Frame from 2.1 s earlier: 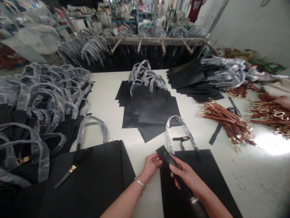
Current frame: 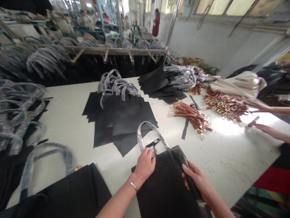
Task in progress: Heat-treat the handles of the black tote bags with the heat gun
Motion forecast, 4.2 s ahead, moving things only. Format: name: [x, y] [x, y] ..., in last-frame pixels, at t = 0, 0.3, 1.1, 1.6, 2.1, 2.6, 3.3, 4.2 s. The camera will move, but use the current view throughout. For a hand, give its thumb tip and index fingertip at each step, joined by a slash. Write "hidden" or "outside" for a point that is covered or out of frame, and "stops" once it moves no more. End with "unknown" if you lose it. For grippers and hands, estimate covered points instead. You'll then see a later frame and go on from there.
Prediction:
black heat gun nozzle with hose: [187, 171] [197, 171] [214, 168] [223, 195] [180, 188] [164, 189] [170, 189] [188, 186]
black tote bag panel with wrapped handle: [168, 188] [171, 184] [172, 188] [168, 188] [162, 191] stops
left hand: [154, 157]/[156, 154] [162, 157]/[166, 155] [159, 148]/[160, 142] [152, 141]/[151, 137] [140, 161]/[138, 160] [141, 173]/[145, 176] [150, 180]/[144, 174] [152, 177]/[147, 171]
right hand: [182, 164]/[182, 158] [188, 154]/[187, 156] [208, 158]/[205, 153] [219, 185]/[216, 177] [178, 192]/[175, 174] [160, 189]/[154, 174] [169, 190]/[163, 175] [184, 184]/[181, 172]

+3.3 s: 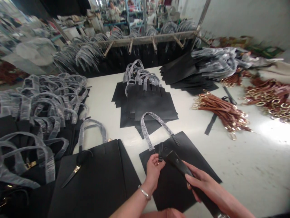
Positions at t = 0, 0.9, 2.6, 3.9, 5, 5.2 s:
black heat gun nozzle with hose: [186, 173] [206, 176] [190, 172] [219, 171] [190, 154] [201, 167]
black tote bag panel with wrapped handle: [179, 171] [177, 173] [180, 170] [143, 184] [157, 174] [157, 173]
left hand: [166, 161]/[161, 156] [168, 161]/[164, 155] [147, 159]/[143, 155] [182, 148]/[186, 145] [172, 162]/[173, 151] [172, 162]/[172, 151]
right hand: [185, 172]/[180, 161] [202, 172]/[200, 163] [191, 181]/[191, 166] [221, 177]/[216, 166] [187, 149]/[186, 147] [195, 162]/[193, 158]

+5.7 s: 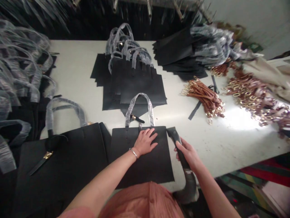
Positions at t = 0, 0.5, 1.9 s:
black heat gun nozzle with hose: [179, 145] [177, 171] [153, 145]
left hand: [157, 144]/[158, 135] [157, 148]/[158, 142] [145, 158]/[146, 151]
right hand: [177, 142]/[175, 137] [177, 173]/[175, 162] [150, 143]/[149, 137]

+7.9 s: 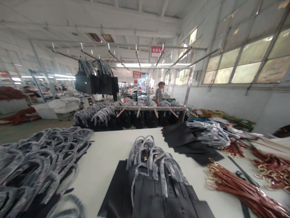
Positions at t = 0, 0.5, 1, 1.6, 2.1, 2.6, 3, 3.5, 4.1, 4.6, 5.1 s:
stack of black tote bag panels: [152, 197] outside outside outside stops

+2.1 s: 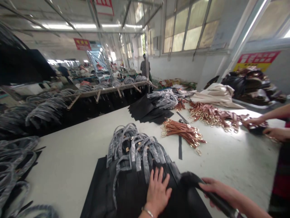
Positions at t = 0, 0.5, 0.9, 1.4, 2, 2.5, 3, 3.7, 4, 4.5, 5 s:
black heat gun nozzle with hose: [206, 190] [201, 186] [197, 179] [203, 186] [195, 204] [185, 215] outside outside outside outside outside
left hand: [170, 191]/[169, 176] [171, 196]/[171, 183] [172, 200]/[172, 186] [172, 200]/[171, 186] [166, 216]/[170, 207] outside outside outside outside [132, 206]/[135, 201] [134, 202]/[133, 206]
right hand: [195, 183]/[195, 186] [191, 174]/[190, 175] [185, 167]/[187, 173] [194, 177]/[192, 178] [186, 195]/[183, 188] [175, 210]/[172, 197] [155, 216]/[154, 201] outside/[141, 212] outside/[137, 200] outside outside

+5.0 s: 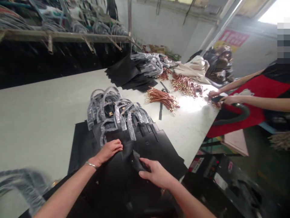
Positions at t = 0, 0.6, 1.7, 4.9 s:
black heat gun nozzle with hose: [143, 168] [141, 168] [138, 160] hidden
left hand: [123, 149]/[122, 152] [123, 152]/[119, 147] [128, 158]/[127, 152] [127, 140]/[128, 133]
right hand: [141, 175]/[138, 159] [142, 172]/[138, 161] [135, 157]/[134, 148] unknown

